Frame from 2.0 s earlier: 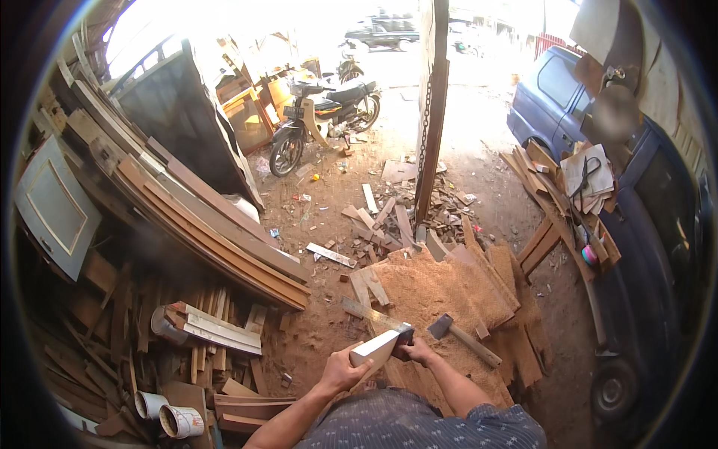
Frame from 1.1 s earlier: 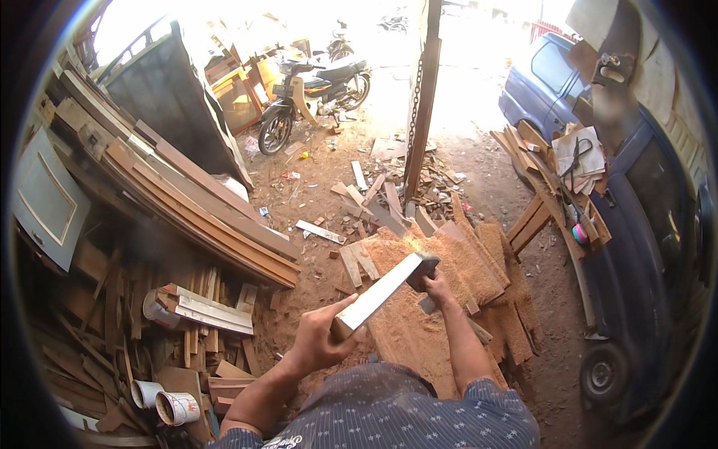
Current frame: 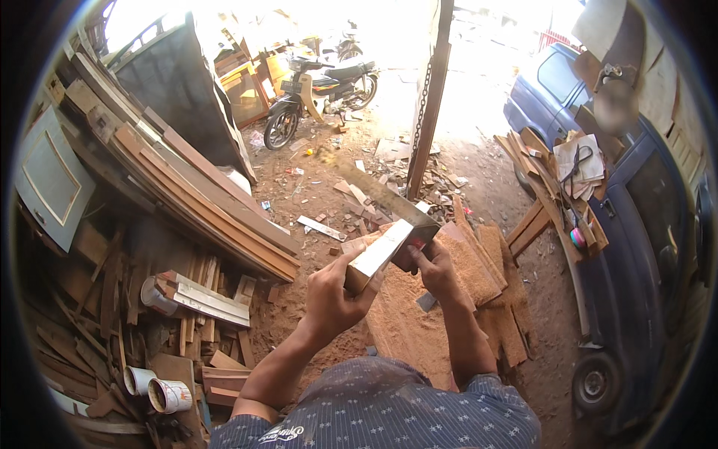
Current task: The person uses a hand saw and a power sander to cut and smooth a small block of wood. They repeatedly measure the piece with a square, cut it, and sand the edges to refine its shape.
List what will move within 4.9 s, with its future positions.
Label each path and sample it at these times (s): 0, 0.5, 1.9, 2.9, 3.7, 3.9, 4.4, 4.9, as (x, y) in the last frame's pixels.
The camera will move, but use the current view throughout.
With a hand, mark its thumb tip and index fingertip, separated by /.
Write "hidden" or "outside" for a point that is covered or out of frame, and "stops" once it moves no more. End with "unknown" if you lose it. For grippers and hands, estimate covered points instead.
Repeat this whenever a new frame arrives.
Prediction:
pale wooden block: (379, 255) (378, 237) (373, 252) (349, 280) (356, 286) (349, 273) (392, 299) (378, 306)
metal try square: (387, 202) (353, 213) (383, 193) (425, 288) stops
left hand: (378, 276)/(361, 247) (375, 266)/(355, 238) (347, 297)/(332, 262) (304, 336)/(309, 306) (319, 331)/(326, 297) (324, 263)/(313, 237) (296, 360)/(288, 360) (278, 397)/(273, 401)
right hand: (413, 246)/(408, 242) (386, 267)/(378, 255) (405, 235)/(402, 230) (401, 258)/(400, 244) (388, 321)/(378, 282) (382, 322)/(387, 307) (396, 323)/(401, 316) (382, 331)/(390, 324)

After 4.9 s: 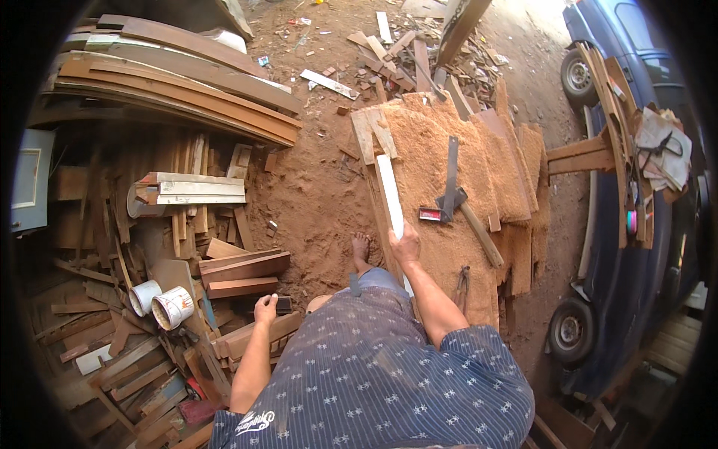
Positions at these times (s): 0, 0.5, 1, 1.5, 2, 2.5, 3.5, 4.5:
pale wooden block: (393, 213) (396, 232) (408, 263) (392, 268) stops
teal electric planer: (444, 326) (444, 326) (444, 326) (444, 328) (437, 309) (431, 303) (402, 172) (415, 273)
left hand: (275, 295)/(271, 298) (277, 302)/(273, 299) (292, 364)/(291, 365) (307, 332)/(302, 328) (311, 349)/(308, 349) (308, 347)/(304, 345) (300, 340)/(298, 339) (303, 335)/(299, 333)
right hand: (392, 230)/(402, 220) (398, 250)/(409, 238) (393, 267)/(415, 251) (440, 364)/(450, 352) (449, 342)/(441, 343) (434, 338)/(430, 340) (401, 169)/(396, 177) (423, 303)/(417, 304)

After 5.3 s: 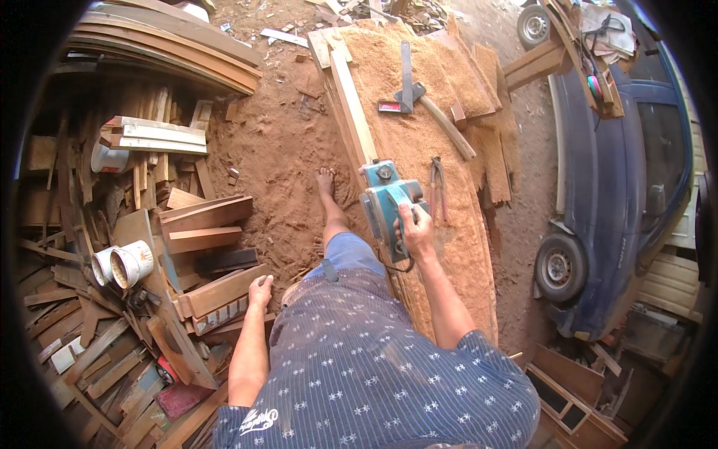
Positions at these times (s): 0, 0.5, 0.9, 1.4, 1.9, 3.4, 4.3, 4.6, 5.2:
pale wooden block: (353, 110) (353, 110) (353, 110) (353, 110) (353, 110) (353, 110) (374, 76) (390, 64) (394, 51)
teal electric planer: (389, 208) (374, 163) (360, 117) (338, 57) (352, 89) (421, 261) stops
left hand: (271, 277)/(266, 277) (277, 279)/(273, 280) (272, 269)/(269, 272) (264, 269)/(262, 272) (267, 260)/(265, 262) (272, 244)/(271, 244) (343, 78)/(371, 91) (355, 57)/(379, 73) (356, 40)/(383, 58)
right hand: (402, 205)/(398, 214) (382, 149)/(378, 162) (366, 99)/(363, 114) (342, 28)/(341, 46) (355, 67)/(355, 82) (387, 178)/(408, 168) (398, 104)/(388, 116) (391, 116)/(408, 116) (391, 120)/(400, 122)

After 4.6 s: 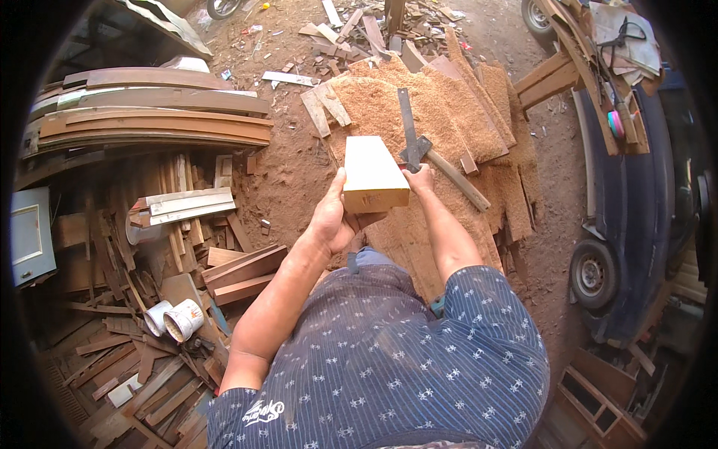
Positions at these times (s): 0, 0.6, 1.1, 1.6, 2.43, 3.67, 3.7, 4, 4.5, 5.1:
pale wooden block: (374, 175) (383, 153) (351, 165) (327, 171) (259, 206) (294, 177) (294, 177) (301, 176) (305, 178) (337, 183)
metal try square: (408, 132) (413, 135) (428, 140) (345, 155) (319, 163) (346, 136) (345, 135) (344, 136) (347, 137) (353, 132)
left hand: (339, 170)/(369, 172) (335, 149)/(370, 155) (305, 169)/(345, 174) (295, 185)/(312, 185) (308, 182)/(328, 184) (289, 181)/(305, 183) (290, 180)/(306, 183) (292, 180)/(307, 185) (295, 181)/(305, 188) (355, 211)/(345, 179)
right hand: (402, 172)/(421, 166) (404, 173)/(413, 172) (426, 162)/(426, 163) (380, 189)/(377, 180) (371, 192)/(369, 187) (378, 161)/(379, 157) (378, 161)/(378, 157) (374, 164)/(377, 162) (372, 166)/(374, 165) (385, 155)/(385, 149)

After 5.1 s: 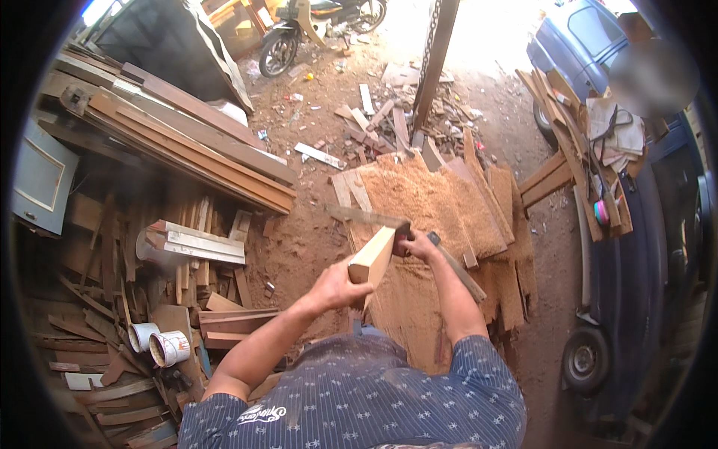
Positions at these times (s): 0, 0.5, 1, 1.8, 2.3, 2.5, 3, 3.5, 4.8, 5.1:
metal try square: (376, 220) (367, 224) (360, 233) (389, 224) (382, 227) (386, 225) (397, 225) (436, 219) stops
teal electric planer: (433, 386) (433, 386) (433, 386) (433, 386) (433, 386) (433, 386) (433, 386) (433, 386) (433, 386) (438, 401)
left hand: (370, 287)/(365, 259) (379, 277)/(372, 250) (397, 274)/(382, 257) (348, 295)/(342, 269) (339, 296)/(334, 270) (357, 298)/(351, 273) (372, 288)/(368, 259) (349, 254)/(365, 222) (285, 343)/(281, 340) (292, 372)/(288, 368)
right hand: (398, 244)/(398, 239) (396, 254)/(392, 245) (398, 270)/(391, 258) (407, 253)/(409, 248) (400, 251)/(401, 248) (403, 252)/(403, 248) (409, 251)/(410, 250) (401, 262)/(403, 249) (433, 365)/(444, 369) (440, 415)/(452, 408)

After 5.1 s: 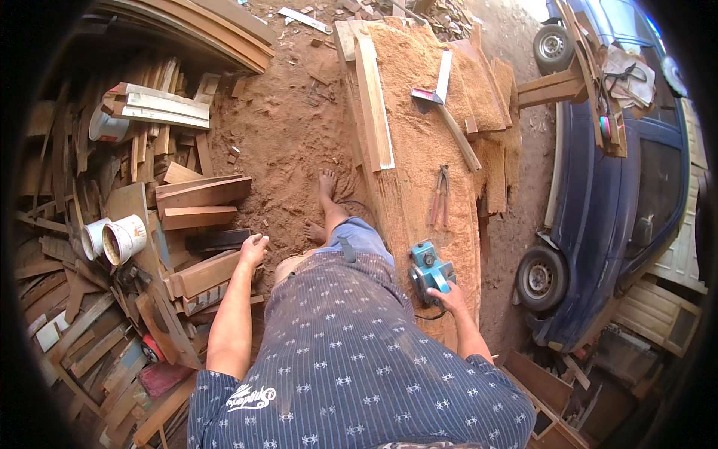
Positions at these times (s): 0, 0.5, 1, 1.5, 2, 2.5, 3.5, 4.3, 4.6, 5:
teal electric planer: (431, 273) (421, 251) (399, 202) (393, 158) (384, 112) (373, 58) (379, 91) (398, 205) (419, 260) (425, 268)
left hand: (267, 237)/(261, 234) (256, 250)/(251, 249) (257, 255)/(253, 254) (269, 242)/(265, 240) (272, 238)/(267, 239) (268, 242)/(264, 244) (272, 240)/(267, 238) (275, 245)/(270, 241) (310, 239)/(317, 245) outside
right hand: (430, 291)/(440, 285) (442, 247)/(434, 255) (415, 199)/(407, 210) (406, 155)/(400, 167) (398, 98)/(392, 113) (387, 33)/(378, 52) (393, 65)/(386, 82) (418, 193)/(408, 202) (434, 256)/(430, 261) (442, 246)/(448, 248)

